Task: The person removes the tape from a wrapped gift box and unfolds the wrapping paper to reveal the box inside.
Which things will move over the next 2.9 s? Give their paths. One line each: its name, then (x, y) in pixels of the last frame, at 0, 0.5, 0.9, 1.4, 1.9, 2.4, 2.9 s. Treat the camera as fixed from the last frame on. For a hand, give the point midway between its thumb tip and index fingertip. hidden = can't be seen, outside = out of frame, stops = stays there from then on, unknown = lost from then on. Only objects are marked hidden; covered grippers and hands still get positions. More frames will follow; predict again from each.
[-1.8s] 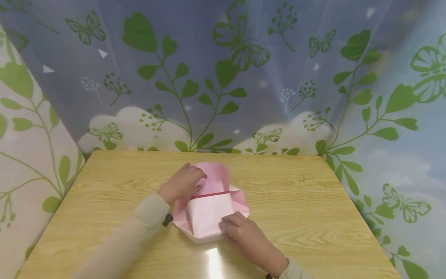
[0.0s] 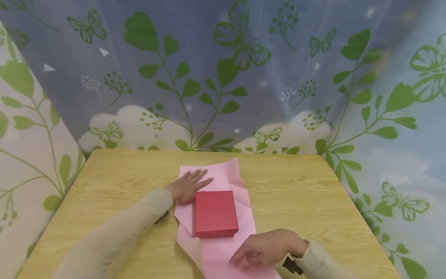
left hand: (207, 184) (207, 184) (214, 182) (230, 185) unknown
right hand: (238, 256) (222, 268) (197, 274) (194, 273) outside (214, 273) (210, 275)

